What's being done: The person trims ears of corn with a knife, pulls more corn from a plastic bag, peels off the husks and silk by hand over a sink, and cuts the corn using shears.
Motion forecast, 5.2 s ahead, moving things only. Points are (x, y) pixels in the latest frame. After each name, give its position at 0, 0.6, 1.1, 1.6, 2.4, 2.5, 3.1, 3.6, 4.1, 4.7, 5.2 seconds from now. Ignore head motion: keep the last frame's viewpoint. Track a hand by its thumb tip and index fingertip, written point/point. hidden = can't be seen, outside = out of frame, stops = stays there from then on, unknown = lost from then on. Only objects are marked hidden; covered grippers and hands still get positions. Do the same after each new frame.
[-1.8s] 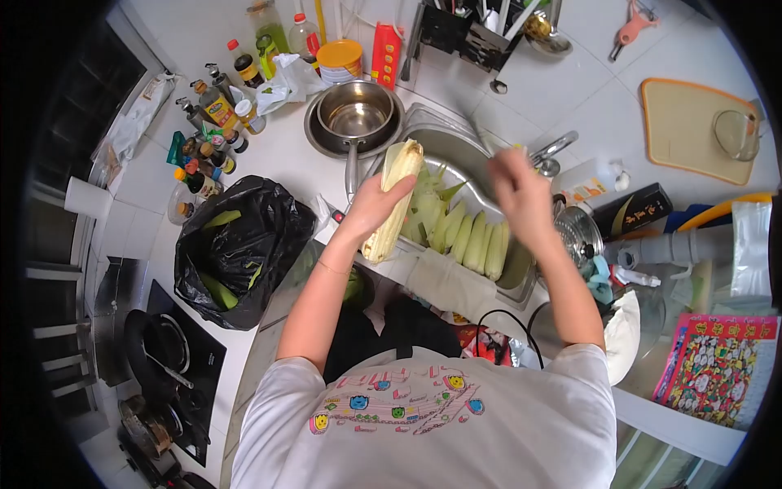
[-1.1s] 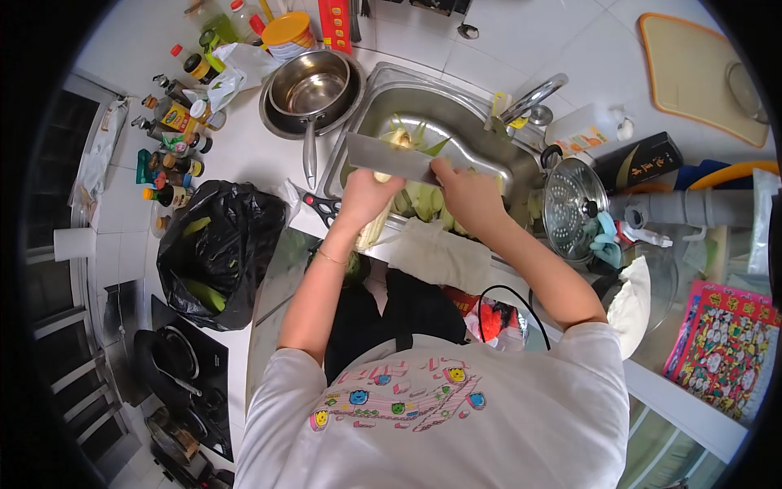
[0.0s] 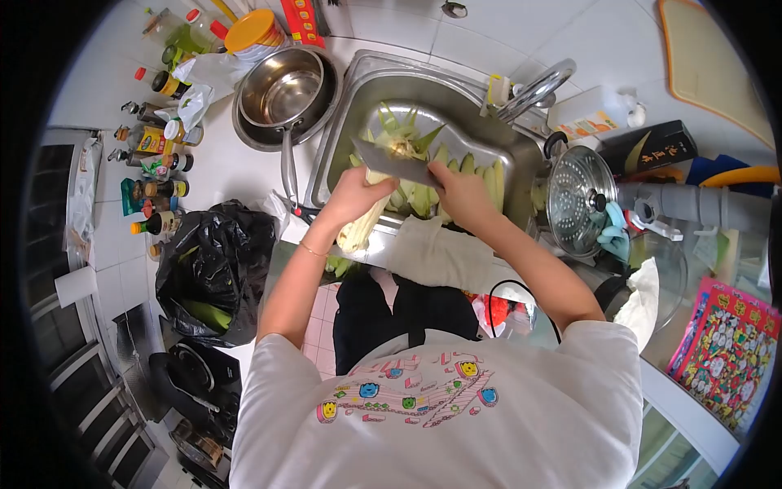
pale husked ear of corn: (373, 199) (385, 183) (378, 185) (379, 172) (364, 145) (363, 147) (356, 152) (368, 201) (340, 173) (340, 168) (343, 174)
steel cleaver with black handle: (396, 164) (403, 161) (428, 143) (430, 132) (436, 104) (435, 104) (431, 99) (403, 87) (401, 203) (400, 180) (398, 176)
left hand: (396, 179)/(392, 167) (392, 196)/(377, 185) (393, 194)/(385, 170) (338, 142)/(375, 139) (370, 168)/(366, 126) (367, 166)/(365, 126) (351, 161)/(301, 121) (376, 217)/(380, 181) (355, 174)/(340, 154) (352, 163)/(327, 158) (355, 175)/(330, 160)
right hand: (437, 183)/(434, 173) (429, 189)/(428, 182) (442, 171)/(447, 169) (420, 164)/(425, 176) (407, 178)/(425, 142) (406, 178)/(425, 140) (406, 176)/(421, 137) (412, 167)/(420, 128) (471, 224)/(443, 188) (472, 206)/(451, 177) (469, 198)/(458, 185)

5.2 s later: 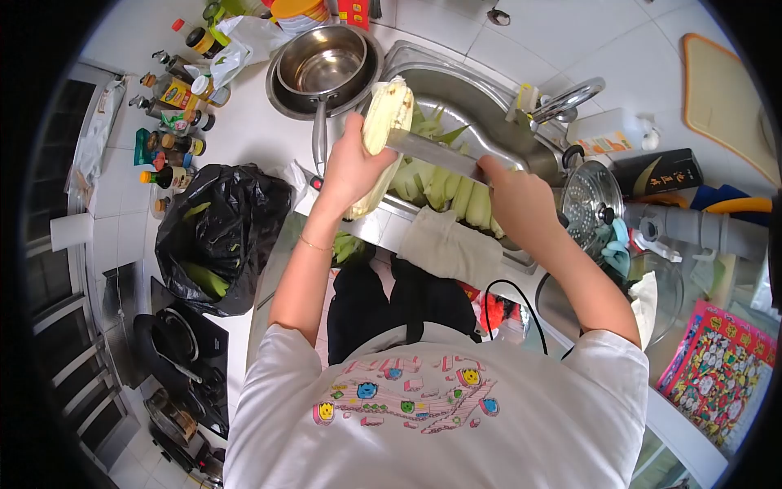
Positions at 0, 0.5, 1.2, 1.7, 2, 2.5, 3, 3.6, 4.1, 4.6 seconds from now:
pale husked ear of corn: (381, 144) (387, 146) (393, 147) (391, 155) (396, 156) (401, 150) (408, 167) (398, 171) (394, 161) (398, 158)
steel cleaver with black handle: (435, 154) (418, 163) (439, 165) (446, 166) (451, 152) (449, 156) (445, 167) (441, 179) (434, 171) (422, 166)
left hand: (394, 147)/(371, 129) (392, 144)/(370, 135) (406, 139)/(386, 136) (404, 144)/(385, 140) (410, 145)/(391, 142) (417, 149)/(388, 141) (425, 145)/(410, 149) (411, 160)/(392, 157) (403, 160)/(381, 150) (407, 151)/(388, 151)
right hand: (499, 185)/(491, 171) (458, 204)/(458, 186) (476, 210)/(476, 190) (486, 206)/(487, 187) (476, 199)/(476, 185) (471, 199)/(470, 189) (466, 198)/(467, 186) (484, 207)/(479, 188) (480, 204)/(475, 190) (449, 213)/(451, 196)

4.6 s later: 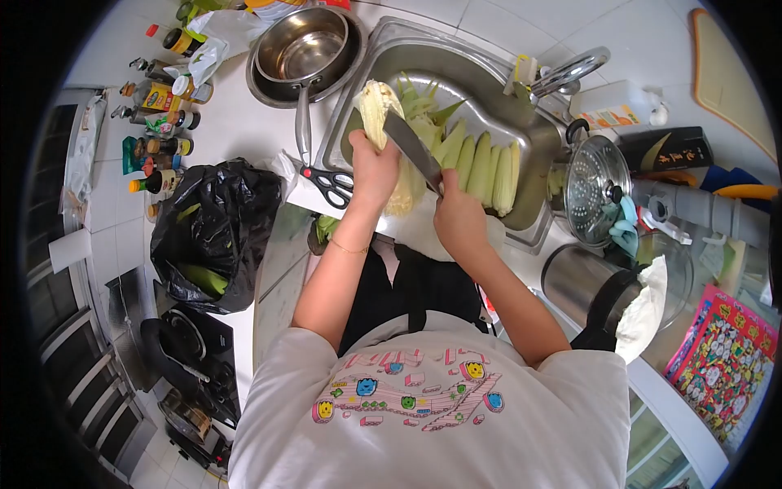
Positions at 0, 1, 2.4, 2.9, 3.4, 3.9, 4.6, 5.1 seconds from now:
pale husked ear of corn: (386, 142) (384, 145) (389, 146) (377, 144) (376, 145) (388, 144) (389, 149) (372, 150)
steel cleaver with black handle: (413, 148) (438, 147) (422, 142) (432, 129) (424, 140) (412, 144) (443, 131) (428, 141)
left hand: (395, 134)/(376, 135) (398, 145)/(374, 140) (403, 142)/(375, 140) (388, 139)/(368, 137) (389, 142)/(367, 139) (401, 144)/(377, 142) (399, 145)/(379, 143) (383, 154)/(361, 142)
right hand: (445, 197)/(447, 179) (473, 189)/(472, 166) (433, 183)/(436, 171) (451, 165)/(454, 157) (452, 172)/(450, 164) (438, 185)/(443, 175) (457, 173)/(458, 161) (481, 163)/(480, 156)

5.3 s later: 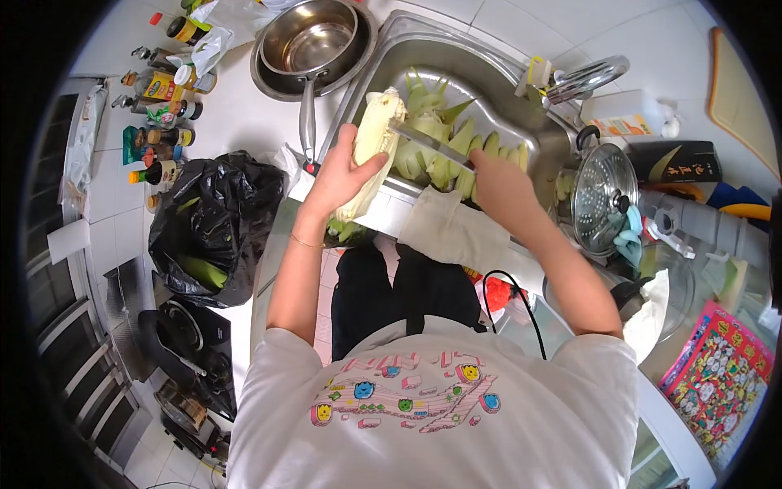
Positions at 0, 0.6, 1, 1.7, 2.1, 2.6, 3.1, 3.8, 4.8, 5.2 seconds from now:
pale husked ear of corn: (373, 153) (394, 142) (385, 143) (392, 161) (384, 155) (375, 153) (361, 151) (353, 140) (383, 144) (378, 143)
steel cleaver with black handle: (433, 144) (425, 133) (425, 115) (441, 113) (455, 111) (447, 140) (429, 156) (422, 146) stops
left hand: (383, 155)/(361, 138) (406, 134)/(382, 135) (393, 137)/(377, 135) (401, 164)/(383, 151) (392, 170)/(377, 142) (380, 175)/(367, 141) (377, 168)/(351, 137) (371, 165)/(344, 139) (403, 149)/(370, 141) (393, 153)/(364, 139)
right hand: (483, 175)/(481, 166) (434, 174)/(437, 167) (457, 161)/(458, 143) (472, 149)/(472, 140) (478, 152)/(477, 131) (488, 177)/(481, 141) (490, 186)/(478, 144) (489, 170)/(484, 157) (429, 192)/(427, 192) (474, 182)/(476, 171)

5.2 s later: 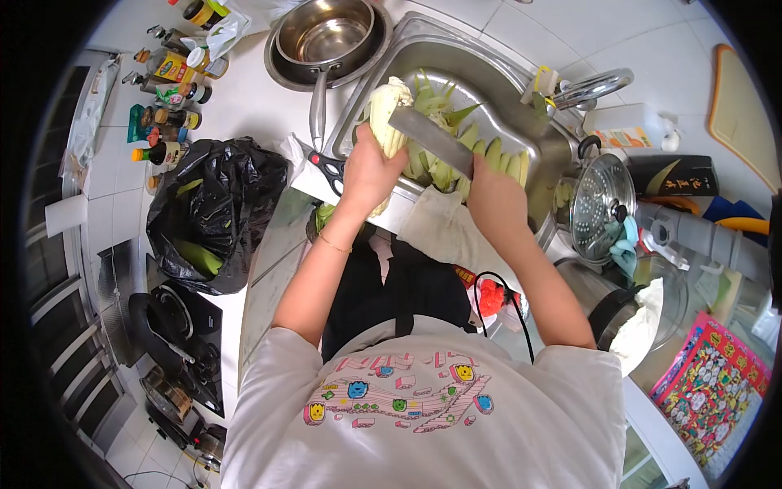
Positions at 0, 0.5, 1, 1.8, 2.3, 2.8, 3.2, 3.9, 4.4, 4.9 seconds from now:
pale husked ear of corn: (387, 137) (391, 148) (402, 149) (395, 155) (397, 163) (404, 163) (404, 155) (400, 141) (402, 150) (391, 168)
steel cleaver with black handle: (431, 138) (436, 144) (438, 138) (428, 147) (429, 147) (436, 122) (454, 107) (458, 70) (464, 74) (448, 97)
left hand: (402, 148)/(374, 132) (406, 156)/(378, 145) (421, 151)/(394, 148) (414, 159)/(387, 148) (413, 160)/(389, 156) (421, 169)/(396, 161) (419, 174)/(404, 143) (404, 162)/(383, 126) (405, 164)/(392, 149) (390, 142)/(405, 157)
right hand: (479, 181)/(481, 171) (457, 183)/(454, 180) (434, 187)/(441, 200) (472, 182)/(469, 156) (448, 178)/(447, 170) (447, 161)/(453, 161) (447, 141)/(455, 152) (437, 124)/(444, 128) (446, 124)/(453, 124) (433, 122)/(437, 127)

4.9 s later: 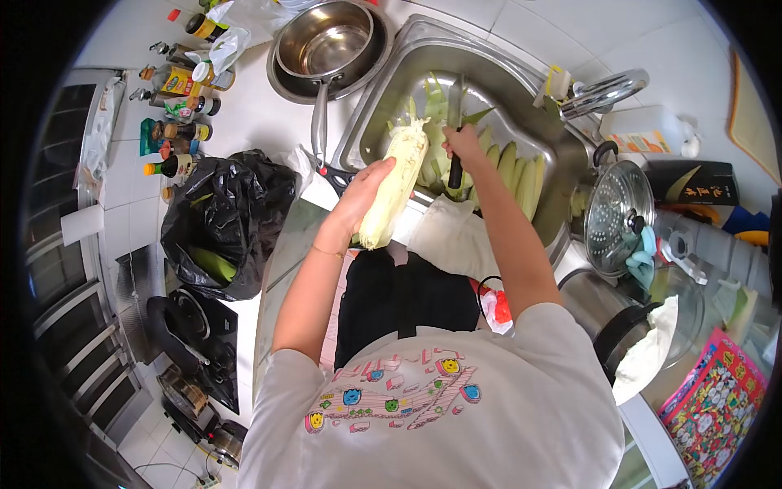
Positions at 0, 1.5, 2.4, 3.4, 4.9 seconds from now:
pale husked ear of corn: (393, 183) (430, 151) (451, 161) (458, 168) (455, 166)
left hand: (391, 156)/(409, 170) (418, 119)/(406, 114) (394, 90)/(388, 89) (413, 81)/(416, 82) (422, 91)/(415, 102)
right hand: (442, 129)/(447, 134) (436, 116)/(424, 122) (460, 116)/(431, 129) (470, 116)/(433, 133) (459, 119)/(435, 134)

